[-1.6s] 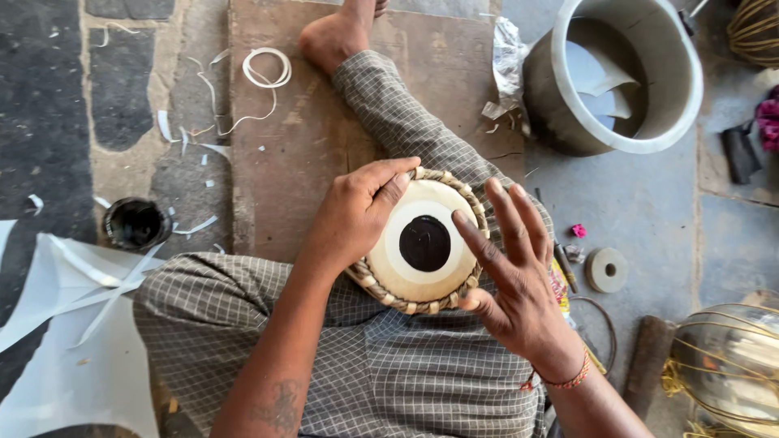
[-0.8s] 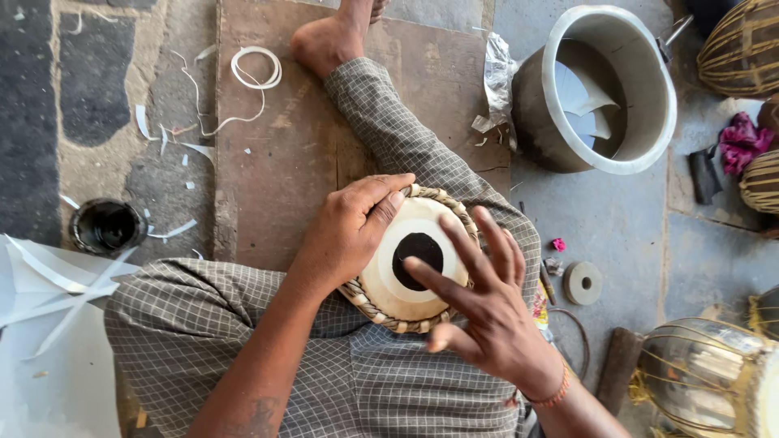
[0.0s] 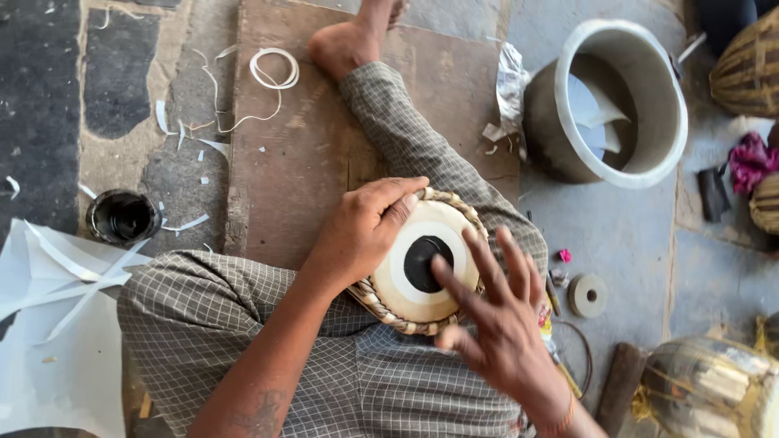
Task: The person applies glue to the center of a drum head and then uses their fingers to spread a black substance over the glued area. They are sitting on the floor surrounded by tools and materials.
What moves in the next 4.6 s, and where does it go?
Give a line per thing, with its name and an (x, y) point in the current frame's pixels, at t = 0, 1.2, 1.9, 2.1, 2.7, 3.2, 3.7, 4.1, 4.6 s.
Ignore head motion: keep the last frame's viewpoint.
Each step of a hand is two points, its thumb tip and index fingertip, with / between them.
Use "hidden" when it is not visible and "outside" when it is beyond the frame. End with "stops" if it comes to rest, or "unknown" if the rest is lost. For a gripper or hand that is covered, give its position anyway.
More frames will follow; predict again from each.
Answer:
left hand: (411, 195)/(420, 176) (406, 192)/(415, 173) (407, 192)/(417, 178) (405, 195)/(414, 181) (407, 193)/(417, 178) (412, 189)/(404, 166) (428, 197)/(428, 183) (424, 194)/(426, 180) (422, 191)/(425, 185)
right hand: (421, 335)/(422, 258) (413, 340)/(415, 266) (421, 327)/(431, 253) (396, 345)/(407, 269) (424, 317)/(433, 245) (443, 328)/(448, 251) (430, 334)/(436, 259) (432, 329)/(439, 258) (423, 351)/(428, 273)

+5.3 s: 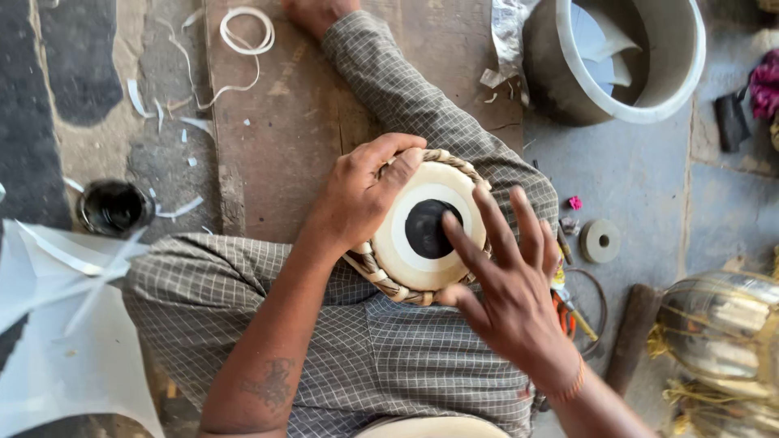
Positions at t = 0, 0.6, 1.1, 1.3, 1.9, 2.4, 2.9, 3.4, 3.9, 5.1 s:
left hand: (415, 152)/(418, 141) (419, 153)/(421, 142) (419, 156)/(420, 143) (418, 158)/(417, 145) (416, 157)/(418, 142) (412, 154)/(416, 141) (427, 164)/(424, 145) (417, 157)/(424, 144) (407, 154)/(416, 141) (409, 156)/(418, 144)
right hand: (431, 295)/(438, 220) (412, 316)/(417, 238) (417, 292)/(426, 219) (429, 311)/(437, 235) (410, 302)/(418, 228) (421, 279)/(432, 209) (482, 286)/(489, 201) (441, 303)/(433, 221) (430, 320)/(430, 235) (438, 325)/(437, 243)

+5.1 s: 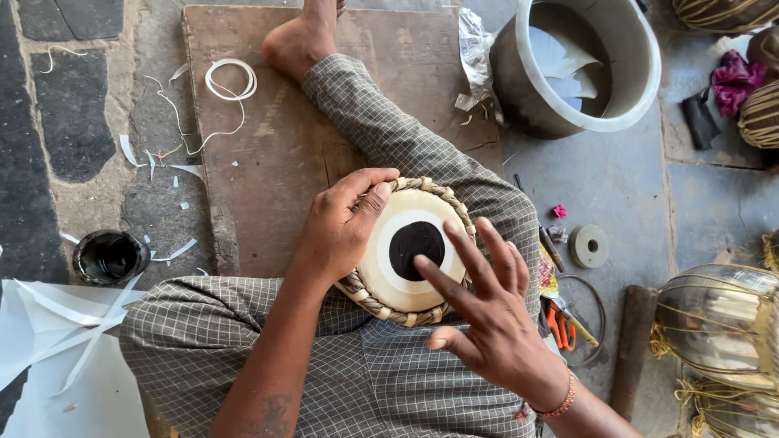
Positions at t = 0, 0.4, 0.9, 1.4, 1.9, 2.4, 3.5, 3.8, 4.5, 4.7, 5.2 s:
left hand: (384, 185)/(394, 172) (388, 184)/(396, 172) (386, 183)/(393, 171) (388, 181)/(394, 172) (385, 181)/(392, 172) (384, 185)/(389, 176) (388, 185)/(392, 179) (388, 185)/(393, 181) (383, 185)/(386, 182) (373, 184)/(373, 186) (392, 192)/(401, 173)
right hand: (426, 345)/(419, 265) (418, 338)/(416, 259) (405, 340)/(402, 262) (409, 312)/(411, 238) (422, 301)/(424, 233) (418, 333)/(420, 260) (409, 305)/(415, 237) (402, 331)/(405, 259) (411, 323)/(413, 252) (404, 315)/(408, 248) (455, 308)/(457, 221)

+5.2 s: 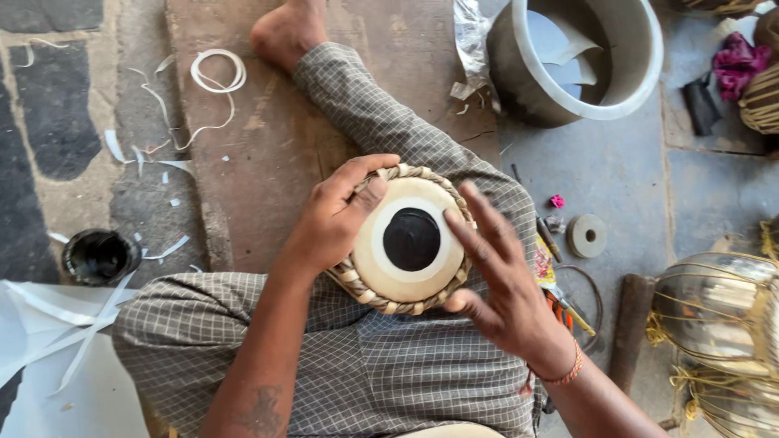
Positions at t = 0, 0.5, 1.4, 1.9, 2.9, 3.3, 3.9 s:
right hand: (448, 299)/(451, 208) (431, 311)/(420, 232) (430, 308)/(425, 229) (435, 314)/(432, 230) (406, 328)/(401, 248) (410, 338)/(406, 256) (405, 303)/(407, 228)

